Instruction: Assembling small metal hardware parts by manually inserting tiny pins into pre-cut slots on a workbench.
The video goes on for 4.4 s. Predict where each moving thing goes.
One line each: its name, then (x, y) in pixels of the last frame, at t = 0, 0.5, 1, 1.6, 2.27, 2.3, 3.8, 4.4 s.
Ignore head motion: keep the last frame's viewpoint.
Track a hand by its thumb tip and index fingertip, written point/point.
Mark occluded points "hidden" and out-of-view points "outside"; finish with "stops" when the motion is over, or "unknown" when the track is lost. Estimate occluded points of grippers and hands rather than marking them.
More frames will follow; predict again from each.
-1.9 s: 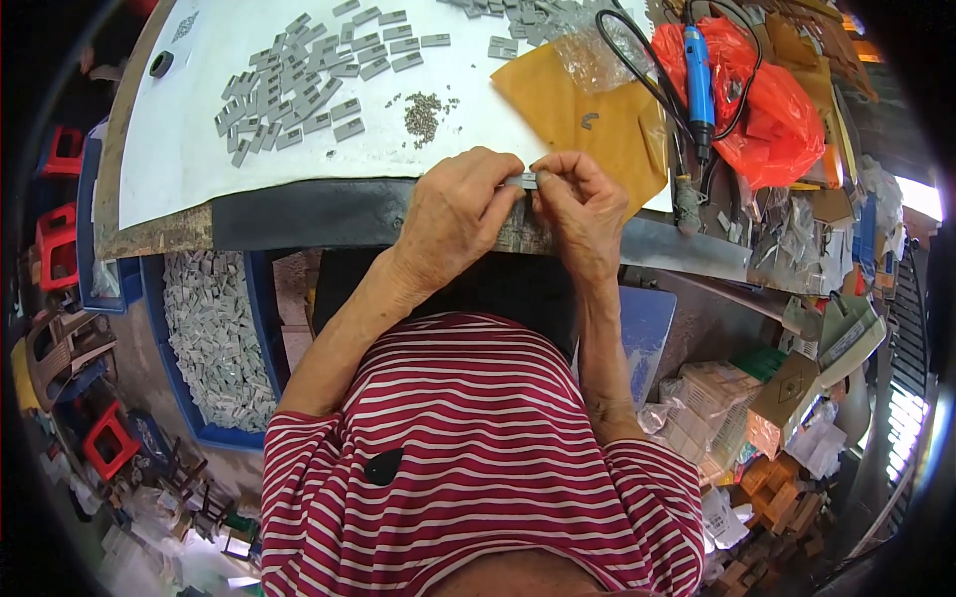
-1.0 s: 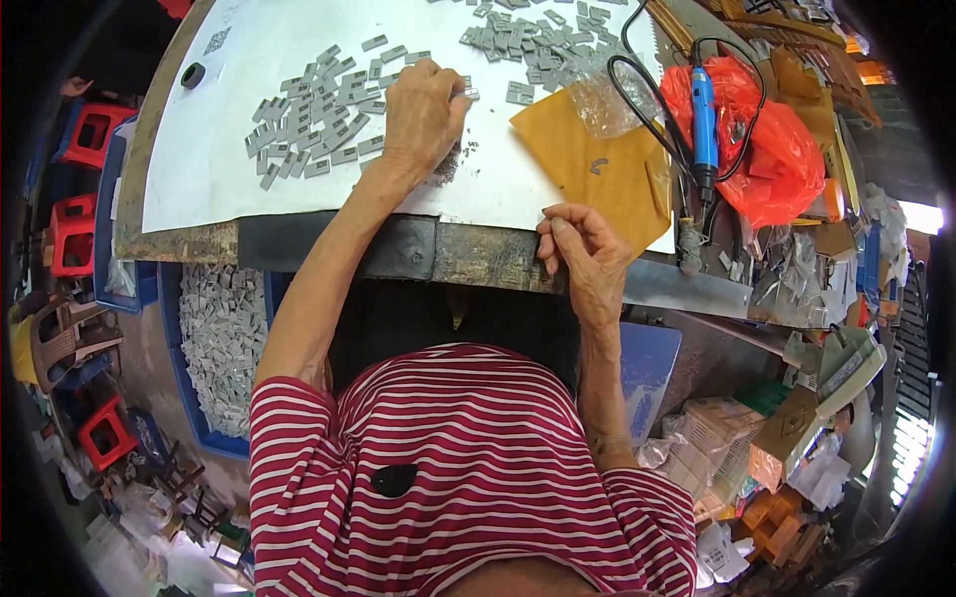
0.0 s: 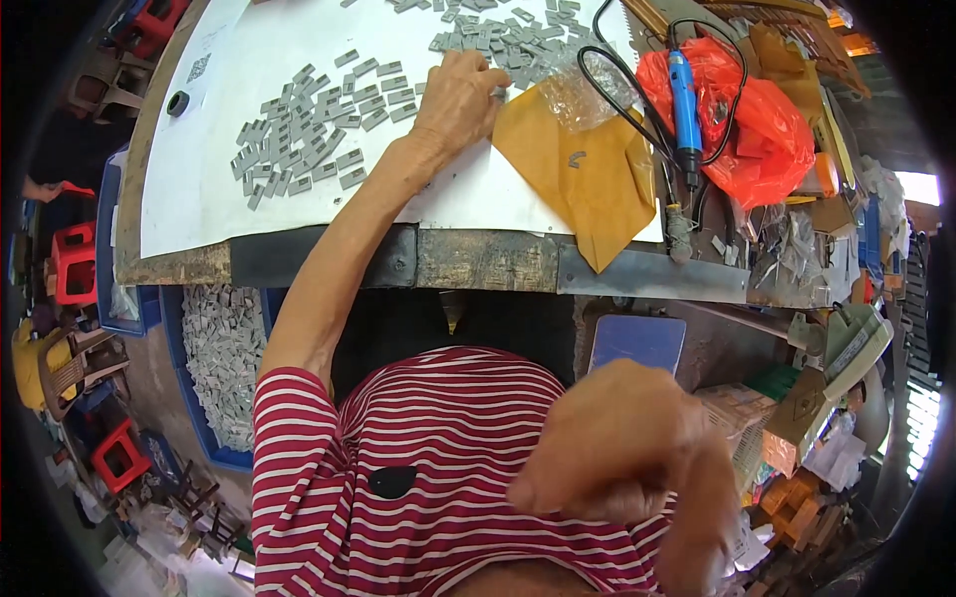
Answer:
grey slotted rectangular plate: (499, 94) hidden hidden hidden hidden hidden (501, 182) (492, 219)
tiny metal clip: hidden hidden hidden hidden (602, 170) (602, 171) (589, 206) (591, 205)
left hand: (488, 99)/(501, 82) (493, 109)/(508, 92) (494, 113)/(509, 104) (489, 115)/(510, 103) (493, 117)/(509, 105) (491, 116)/(508, 104) (505, 181)/(507, 159) (496, 222)/(500, 201)
right hand: (646, 557)/(561, 435) outside (635, 362)/(634, 352) (597, 161)/(598, 153) (607, 177)/(609, 176) (608, 177)/(610, 176) (605, 210)/(606, 206) (605, 206)/(607, 202)

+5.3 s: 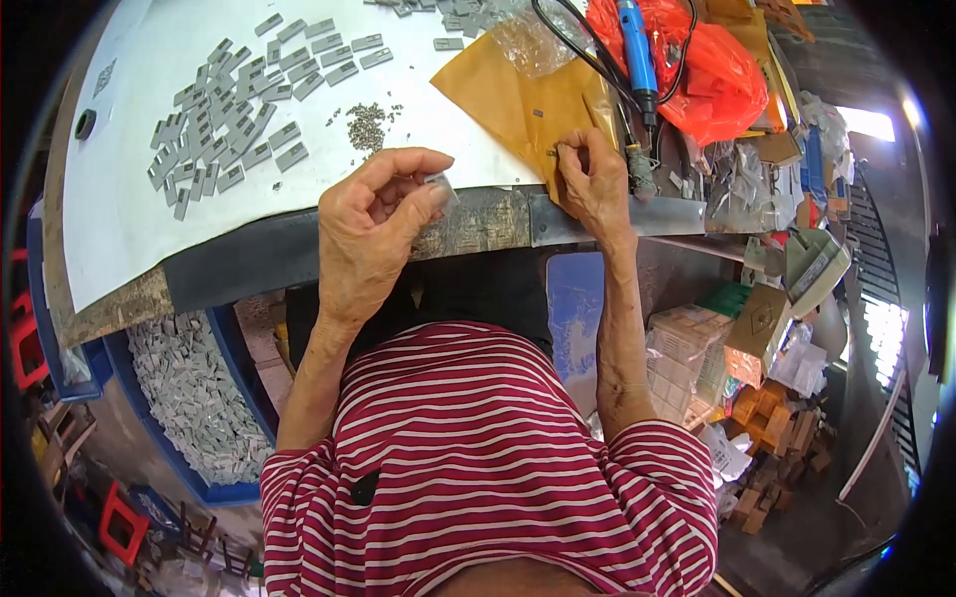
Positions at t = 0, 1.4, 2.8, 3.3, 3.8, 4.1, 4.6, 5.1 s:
grey slotted rectangular plate: (439, 190) (474, 236) (470, 215) (473, 235) (466, 232) (463, 237) stops
tiny metal clip: (553, 151) (575, 136) (485, 210) (485, 226) (479, 229) (476, 233) (473, 235) (468, 241)
left hand: (443, 193)/(445, 164) (475, 240)/(478, 213) (468, 225)/(471, 196) (458, 236)/(464, 222) (455, 243)/(462, 223) (451, 246)/(455, 220) (457, 249)/(461, 228) (457, 252)/(460, 231)
right hand: (568, 153)/(570, 151) (587, 143)/(577, 127) (493, 209)/(492, 207) (499, 223)/(494, 217) (490, 230)/(491, 225) (486, 234)/(487, 225) (482, 237)/(481, 227) (475, 238)/(473, 233)

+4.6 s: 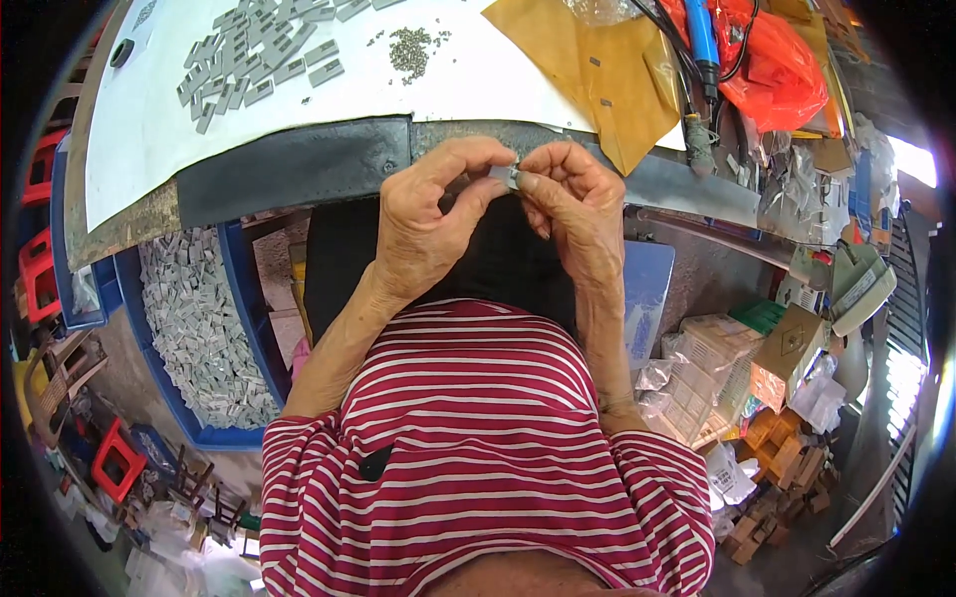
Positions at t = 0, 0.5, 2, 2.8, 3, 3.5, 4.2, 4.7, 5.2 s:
grey slotted rectangular plate: (505, 176) (500, 180) (452, 112) (356, 21) stops
tiny metal clip: (605, 101) (605, 101) (605, 101) (605, 101) (605, 101) (603, 101) (620, 104) (561, 134) (535, 144)
left hand: (496, 185)/(503, 159) (495, 188)/(501, 164) (445, 126)/(439, 106) (354, 29)/(343, 24) (349, 34)/(343, 27) (349, 34)/(344, 23) (438, 52)/(449, 29) (540, 131)/(554, 119) (523, 149)/(519, 147)
right hand: (525, 178)/(525, 168) (518, 178)/(516, 174) (536, 143)/(518, 133) (548, 161)/(533, 149) (606, 131)/(593, 123) (612, 105)/(615, 104) (634, 109)/(621, 110) (578, 132)/(555, 136) (563, 142)/(540, 152)

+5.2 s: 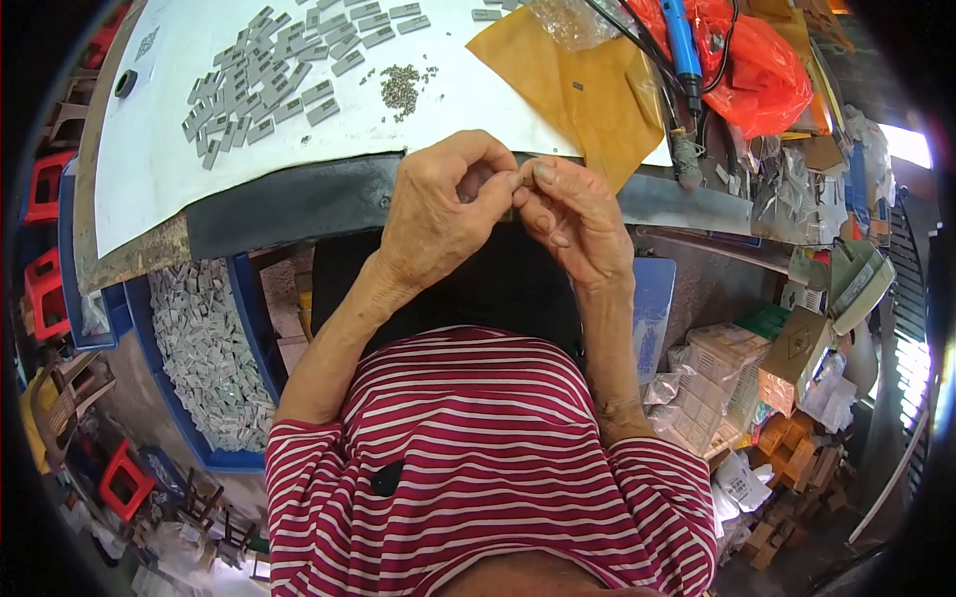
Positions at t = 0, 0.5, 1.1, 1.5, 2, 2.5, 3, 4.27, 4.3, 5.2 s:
grey slotted rectangular plate: (487, 15) (487, 15) (487, 15) (487, 15) (489, 18) (506, 19) (517, 186) (521, 201) stops
tiny metal clip: (521, 173) (507, 202) (522, 196) hidden hidden hidden (536, 190) (532, 201) (533, 202) hidden
right hand: (548, 169)/(527, 180) (520, 205)/(510, 202) (545, 196)/(536, 201) (550, 194)/(548, 199) (561, 199)/(557, 197) (559, 201)/(553, 198) (546, 196)/(542, 186) (537, 199)/(534, 195) (540, 198)/(535, 194) (544, 192)/(539, 186)

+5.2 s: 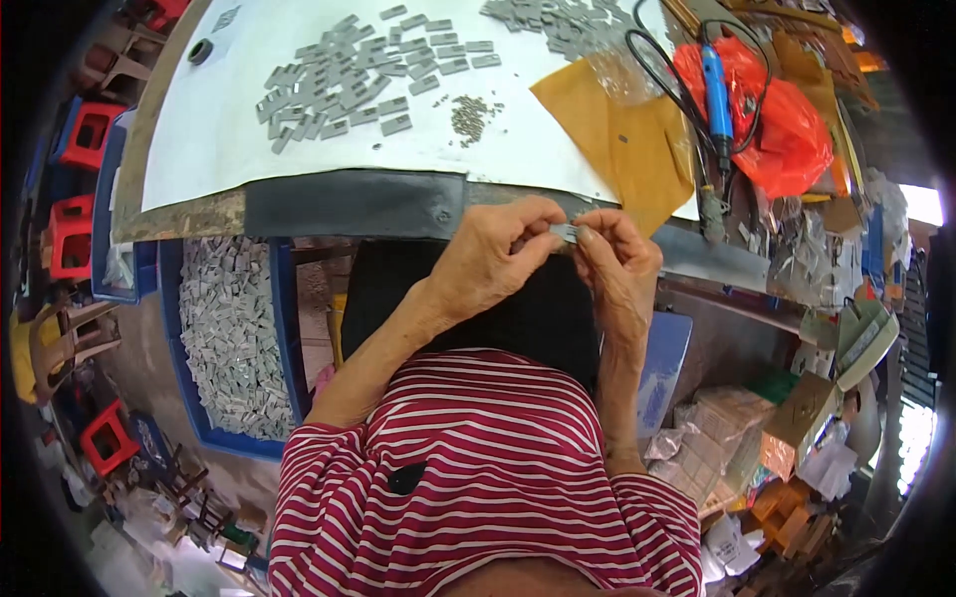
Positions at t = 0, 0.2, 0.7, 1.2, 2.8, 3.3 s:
grey slotted rectangular plate: (565, 233) (559, 221) (429, 136) (412, 129) hidden hidden
tiny metal clip: (623, 139) (623, 139) (623, 139) (623, 139) hidden (644, 156)
left hand: (551, 242)/(555, 219) (545, 233)/(548, 208) (427, 147)/(416, 134) (410, 139)/(403, 126) (549, 53)/(550, 41) (567, 51)/(575, 41)
right hand: (584, 228)/(580, 223) (583, 226)/(577, 216) (576, 229)/(570, 218) (569, 234)/(564, 223) (627, 140)/(632, 141) (646, 153)/(638, 163)

